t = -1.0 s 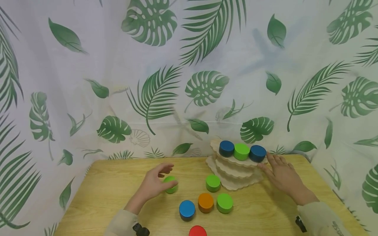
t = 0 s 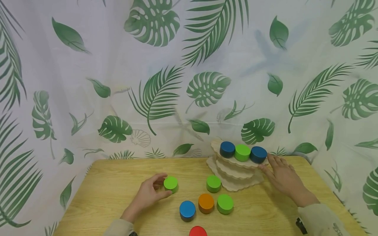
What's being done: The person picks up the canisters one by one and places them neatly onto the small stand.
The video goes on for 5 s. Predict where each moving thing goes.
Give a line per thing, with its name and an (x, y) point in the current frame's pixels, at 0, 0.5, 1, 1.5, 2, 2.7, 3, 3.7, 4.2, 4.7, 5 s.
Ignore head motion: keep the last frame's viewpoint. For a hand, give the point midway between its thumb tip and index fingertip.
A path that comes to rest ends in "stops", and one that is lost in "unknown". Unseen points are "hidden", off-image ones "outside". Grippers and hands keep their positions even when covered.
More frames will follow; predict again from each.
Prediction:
green canister: (171, 184) (171, 184) (171, 184) (171, 184) (170, 184) (177, 173) (181, 169) (191, 160) (196, 154) (203, 149) (206, 147)
left hand: (177, 177) (178, 178) (178, 178) (179, 179) (178, 178) (184, 169) (188, 165) (197, 157) (202, 151) (208, 147) (210, 145)

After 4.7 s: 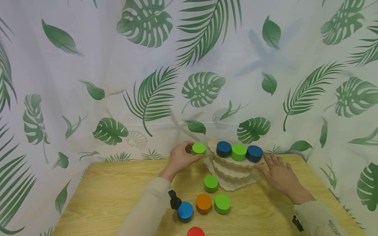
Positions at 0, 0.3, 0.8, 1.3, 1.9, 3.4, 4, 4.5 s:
green canister: (199, 149) (202, 147) (206, 145) (210, 144) (211, 142) stops
left hand: (204, 147) (207, 145) (210, 143) (213, 141) (214, 139) (216, 137) (202, 147) (192, 165)

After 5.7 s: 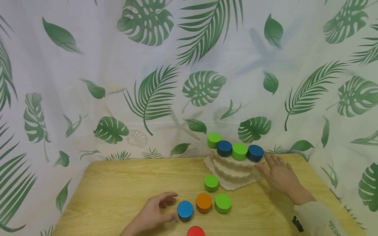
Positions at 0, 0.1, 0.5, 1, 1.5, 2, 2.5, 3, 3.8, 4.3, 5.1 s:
blue canister: (185, 211) (185, 211) (185, 211) (185, 211) (185, 209) (187, 204) (196, 191) (216, 183) (230, 177) (233, 174) (236, 173)
left hand: (184, 197) (185, 198) (188, 199) (191, 201) (192, 201) (193, 195) (202, 184) (220, 178) (233, 172) (236, 170) (238, 168)

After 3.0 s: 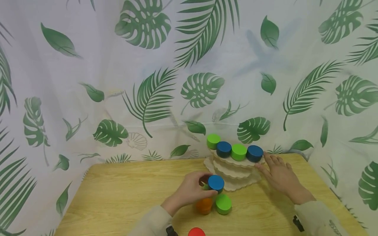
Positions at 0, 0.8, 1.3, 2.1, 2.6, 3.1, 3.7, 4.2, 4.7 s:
blue canister: (216, 184) (230, 177) (233, 175) (236, 174) (239, 173) (241, 172) stops
left hand: (220, 179) (233, 173) (236, 171) (238, 169) (240, 168) (243, 170) (243, 171) (243, 168) (234, 171)

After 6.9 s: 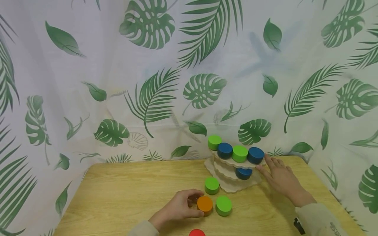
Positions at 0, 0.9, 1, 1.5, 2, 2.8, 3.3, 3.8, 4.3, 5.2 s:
orange canister: (205, 205) (205, 205) (205, 204) (210, 195) (213, 187) (221, 178) (223, 175) (226, 173) (227, 173) (228, 170)
left hand: (209, 195) (211, 197) (211, 196) (216, 188) (219, 181) (225, 174) (227, 171) (230, 169) (231, 170) (230, 166)

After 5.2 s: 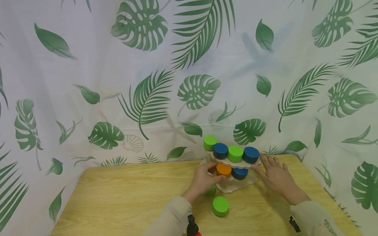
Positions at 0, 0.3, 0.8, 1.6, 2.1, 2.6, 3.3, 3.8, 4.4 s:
green canister: (211, 190) (211, 190) (211, 190) (211, 190) (211, 190) (211, 190) (209, 186) (208, 185) (208, 181)
left hand: (226, 166) (227, 166) (228, 165) (225, 165) (215, 171) (212, 176) (212, 178) (213, 180) (212, 175)

